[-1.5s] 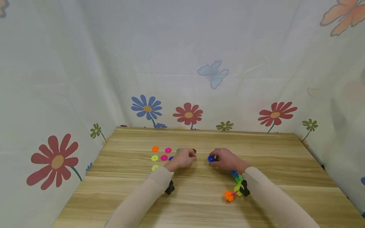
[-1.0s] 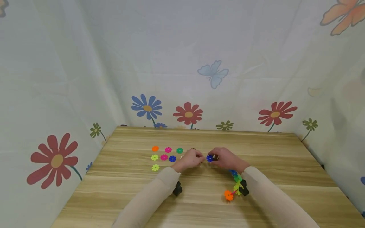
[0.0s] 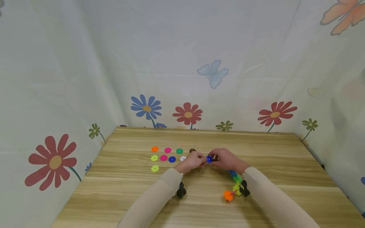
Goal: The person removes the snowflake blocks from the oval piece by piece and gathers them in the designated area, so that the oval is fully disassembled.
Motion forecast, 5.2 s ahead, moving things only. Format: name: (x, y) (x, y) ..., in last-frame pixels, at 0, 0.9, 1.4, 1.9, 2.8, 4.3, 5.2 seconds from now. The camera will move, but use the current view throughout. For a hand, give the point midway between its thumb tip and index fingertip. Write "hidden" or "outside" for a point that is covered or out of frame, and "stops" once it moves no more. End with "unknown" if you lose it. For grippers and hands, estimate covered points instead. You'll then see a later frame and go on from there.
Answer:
dark blue snowflake block: (209, 159) (206, 158) (205, 160) (204, 160) (199, 157) (195, 161) (196, 160)
left hand: (202, 160) (200, 158) (203, 158) (202, 157) (196, 154) (192, 160) (195, 156)

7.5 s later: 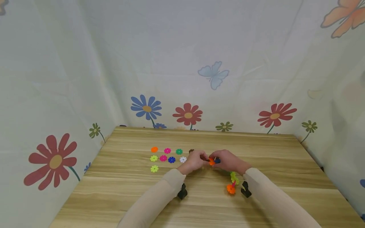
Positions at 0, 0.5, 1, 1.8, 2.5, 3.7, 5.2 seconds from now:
brown snowflake block: (206, 160) (206, 159) (206, 159) (202, 158) (187, 152) (172, 171) (169, 170)
left hand: (205, 160) (205, 159) (205, 159) (201, 158) (185, 151) (170, 170) (172, 163)

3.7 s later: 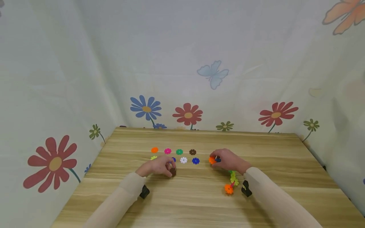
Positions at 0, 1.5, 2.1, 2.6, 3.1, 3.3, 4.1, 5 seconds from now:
chain of multicolored snowflake blocks: (233, 175) (231, 175) (231, 174) (230, 175) (229, 175) (229, 175) (227, 174) (225, 174)
left hand: (170, 171) (172, 164) (193, 161) (200, 162) (204, 163) (205, 162) (203, 162) (203, 158)

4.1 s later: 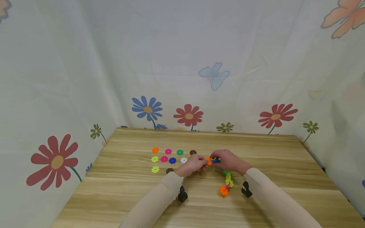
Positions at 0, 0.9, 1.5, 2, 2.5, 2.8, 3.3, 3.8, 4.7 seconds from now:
orange snowflake block: (209, 161) (206, 159) (204, 160) (203, 158) (197, 154) (191, 156) (185, 162) (183, 171) (184, 171)
left hand: (204, 162) (203, 158) (201, 157) (200, 156) (194, 152) (189, 154) (183, 162) (181, 170) (181, 170)

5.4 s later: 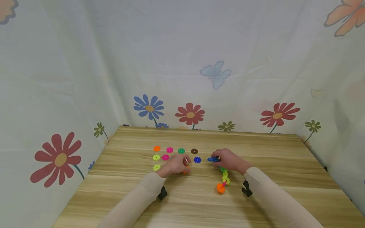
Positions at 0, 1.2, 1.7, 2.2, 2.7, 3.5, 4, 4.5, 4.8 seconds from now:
light blue snowflake block: (210, 159) (208, 160) (208, 159) (208, 160) (208, 159) (207, 159) (206, 159) (196, 158) (192, 159)
left hand: (187, 165) (202, 160) (202, 159) (202, 160) (204, 159) (203, 159) (202, 159) (194, 157) (192, 159)

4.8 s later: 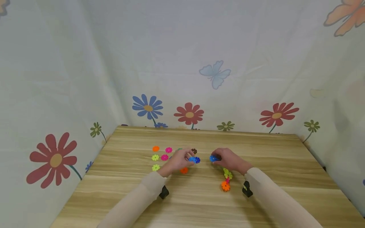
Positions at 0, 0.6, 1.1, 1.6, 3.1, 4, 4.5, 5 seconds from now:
light blue snowflake block: (192, 159) (195, 172) stops
light blue snowflake block: (213, 158) (212, 159) (212, 159) (213, 159) (208, 160) (206, 161) stops
left hand: (191, 160) (192, 172) (193, 172) (194, 166) (203, 159) (200, 161) (202, 159) (202, 158)

